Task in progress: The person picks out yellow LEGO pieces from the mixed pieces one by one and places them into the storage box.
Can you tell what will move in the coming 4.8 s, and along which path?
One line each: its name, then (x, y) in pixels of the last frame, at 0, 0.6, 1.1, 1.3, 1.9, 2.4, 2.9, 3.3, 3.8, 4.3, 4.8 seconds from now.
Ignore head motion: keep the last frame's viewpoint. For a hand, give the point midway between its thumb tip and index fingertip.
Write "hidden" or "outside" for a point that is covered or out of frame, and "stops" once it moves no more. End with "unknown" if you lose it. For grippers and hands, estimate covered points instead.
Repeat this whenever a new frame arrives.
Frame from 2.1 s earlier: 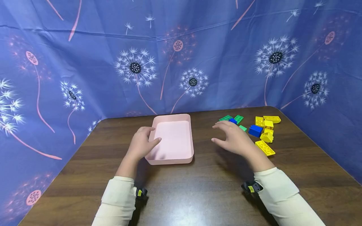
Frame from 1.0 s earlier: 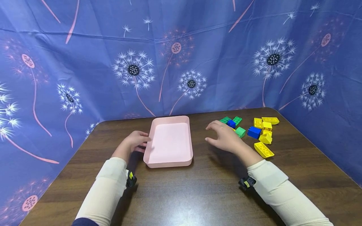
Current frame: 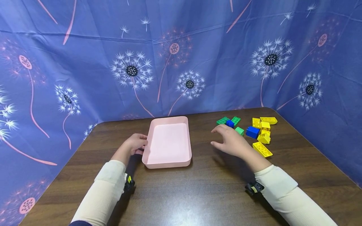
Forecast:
long yellow LEGO brick: (262, 149) (262, 149) (262, 149) (262, 149) (262, 149) (258, 149) (258, 149) (255, 146) (243, 140) (232, 132) (219, 129)
right hand: (216, 138) (236, 137) (253, 136) (256, 138) (263, 147) (261, 149) (261, 150) (259, 147) (247, 141) (235, 133) (223, 130)

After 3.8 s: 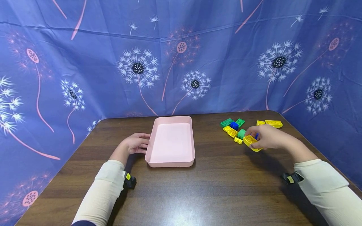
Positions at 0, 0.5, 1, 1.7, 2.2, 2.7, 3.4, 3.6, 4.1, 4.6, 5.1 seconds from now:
long yellow LEGO brick: (252, 143) (241, 135) (228, 131) (210, 130) (198, 130) (182, 130) (174, 127) (174, 128) (176, 132) stops
right hand: (252, 143) (241, 135) (229, 132) (211, 131) (197, 131) (182, 131) (173, 127) (173, 127) (177, 132) (181, 129) (181, 127)

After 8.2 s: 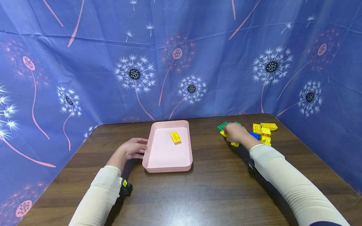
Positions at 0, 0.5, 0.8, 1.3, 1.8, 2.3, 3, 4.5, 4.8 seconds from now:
sloped yellow LEGO brick: (226, 135) (225, 133) (223, 132) (216, 131) (209, 128) (193, 129) (177, 130) (161, 142) (161, 146)
right hand: (230, 138) (229, 135) (225, 135) (218, 135) (210, 131) (195, 131) (177, 133) (161, 144) (162, 146)

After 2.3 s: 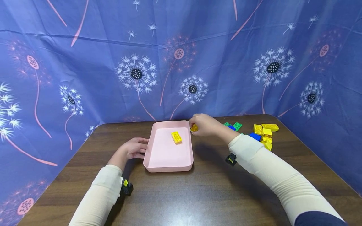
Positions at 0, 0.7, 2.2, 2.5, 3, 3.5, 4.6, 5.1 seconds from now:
sloped yellow LEGO brick: (194, 129) (178, 130) (162, 142) (162, 146) stops
right hand: (196, 131) (178, 133) (162, 144) (163, 146) (163, 143) (173, 138) (216, 132) (228, 132)

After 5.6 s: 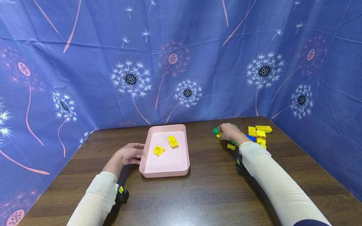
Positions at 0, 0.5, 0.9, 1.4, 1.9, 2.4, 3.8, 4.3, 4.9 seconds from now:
square yellow LEGO piece: (218, 136) (218, 136) (220, 135) (220, 134) (215, 133) (204, 132) (169, 129) (160, 130) (159, 136)
right hand: (224, 135) (223, 136) (224, 137) (223, 136) (217, 135) (206, 134) (171, 132) (162, 133) (161, 140)

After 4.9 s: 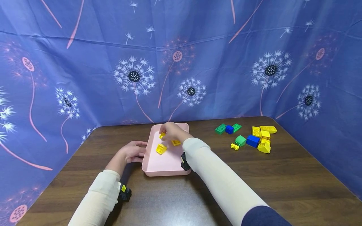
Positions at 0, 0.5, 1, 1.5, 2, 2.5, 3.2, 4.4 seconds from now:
square yellow LEGO piece: (162, 135) (168, 143) stops
right hand: (164, 138) (169, 141) (172, 138) (191, 139) (212, 144) (228, 147) (235, 149) (236, 150)

